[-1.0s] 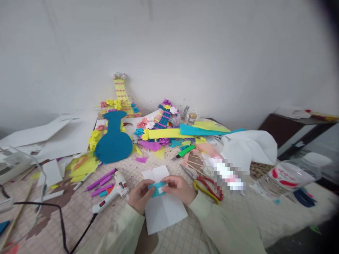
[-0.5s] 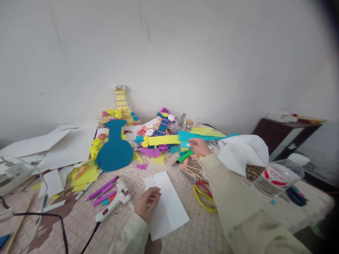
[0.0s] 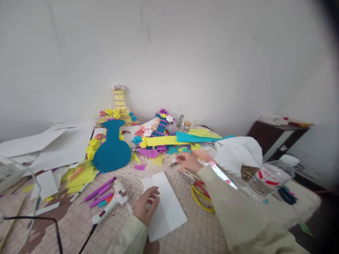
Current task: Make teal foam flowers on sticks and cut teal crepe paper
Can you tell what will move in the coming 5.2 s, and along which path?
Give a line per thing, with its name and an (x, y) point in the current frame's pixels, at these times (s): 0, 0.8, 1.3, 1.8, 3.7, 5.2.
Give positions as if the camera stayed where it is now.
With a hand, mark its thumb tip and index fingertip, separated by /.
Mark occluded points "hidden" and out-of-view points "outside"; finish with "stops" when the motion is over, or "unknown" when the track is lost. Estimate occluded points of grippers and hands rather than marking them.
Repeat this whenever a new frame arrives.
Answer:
long teal crepe paper sheet: (199, 139) (194, 138) (195, 135) (200, 120) outside outside
left hand: (157, 197)/(158, 190) (157, 206)/(162, 200) unknown
right hand: (175, 158)/(175, 157) (191, 141)/(192, 137) (191, 140)/(192, 137) (200, 121)/(203, 119) (180, 214)/(176, 207) (211, 236)/(210, 225)

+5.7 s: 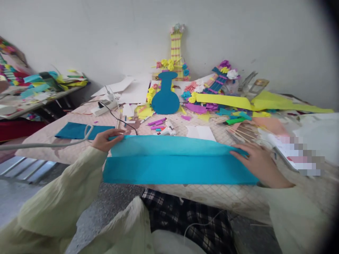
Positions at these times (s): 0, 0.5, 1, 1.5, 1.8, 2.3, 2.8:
long teal crepe paper sheet: (177, 161) (184, 163) (183, 169) (179, 167) (168, 169) (172, 163) (165, 163)
left hand: (125, 134)/(123, 131) (141, 183)/(145, 164) (130, 178)/(146, 164) (118, 168)/(131, 159) (112, 171)/(123, 158) (121, 155)/(124, 144) (119, 150)/(121, 141)
right hand: (231, 151)/(232, 148) (230, 151)/(231, 145) (231, 166)/(229, 161) (237, 156)/(234, 151) (222, 148)/(220, 148) (222, 147)/(218, 142) (224, 170)/(216, 164)

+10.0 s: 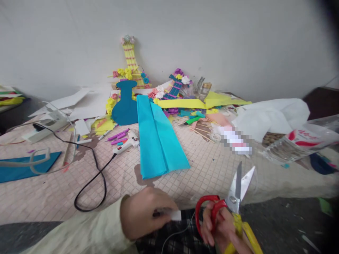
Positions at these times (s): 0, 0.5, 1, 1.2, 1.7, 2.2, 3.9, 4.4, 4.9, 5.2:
red and yellow scissors: (232, 212) (235, 213) (236, 213) (236, 179) (183, 157) (204, 162) (189, 223) (180, 210) (178, 207) (177, 204)
small white rectangular piece: (174, 215) (181, 161) (178, 160) (178, 160) (178, 160) (195, 158) stops
left hand: (174, 205)/(176, 200) (181, 165)/(184, 166) (180, 179)/(186, 173) (185, 215)/(191, 214) (183, 216)/(187, 221) (179, 200)/(184, 192) (165, 158)/(163, 150) (163, 162)/(163, 154) (163, 162)/(165, 156) (162, 163)/(167, 156)
right hand: (233, 237)/(209, 210) (235, 233)/(214, 208) (225, 227)/(216, 213) (211, 180)/(214, 178) (182, 159)/(181, 152) (199, 163)/(202, 162) (181, 241)/(175, 236) (171, 224)/(169, 223) (167, 216)/(165, 216) (168, 213)/(166, 216)

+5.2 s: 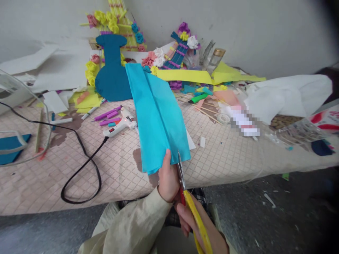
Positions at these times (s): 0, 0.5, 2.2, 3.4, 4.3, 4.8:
right hand: (176, 204)/(172, 202) (178, 202)/(174, 203) (180, 196)/(175, 211) (181, 202)/(178, 213) (181, 198)/(173, 205) (182, 199)/(175, 208)

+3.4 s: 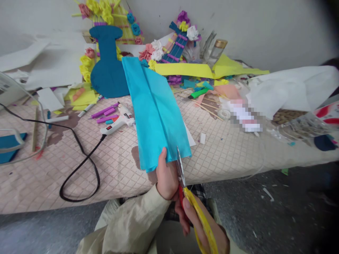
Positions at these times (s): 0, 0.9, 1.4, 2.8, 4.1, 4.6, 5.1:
long teal crepe paper sheet: (156, 115) (156, 115) (156, 115) (156, 115) (158, 122) stops
left hand: (163, 147)/(168, 136) (163, 147)/(168, 137) (162, 147)/(168, 138) (163, 148)/(167, 137) (163, 155)/(172, 144) stops
right hand: (181, 200)/(177, 210) (180, 196)/(172, 201) (182, 196)/(175, 205) (183, 195)/(177, 205) (182, 196)/(179, 211) (182, 195)/(179, 210) (179, 196)/(177, 206)

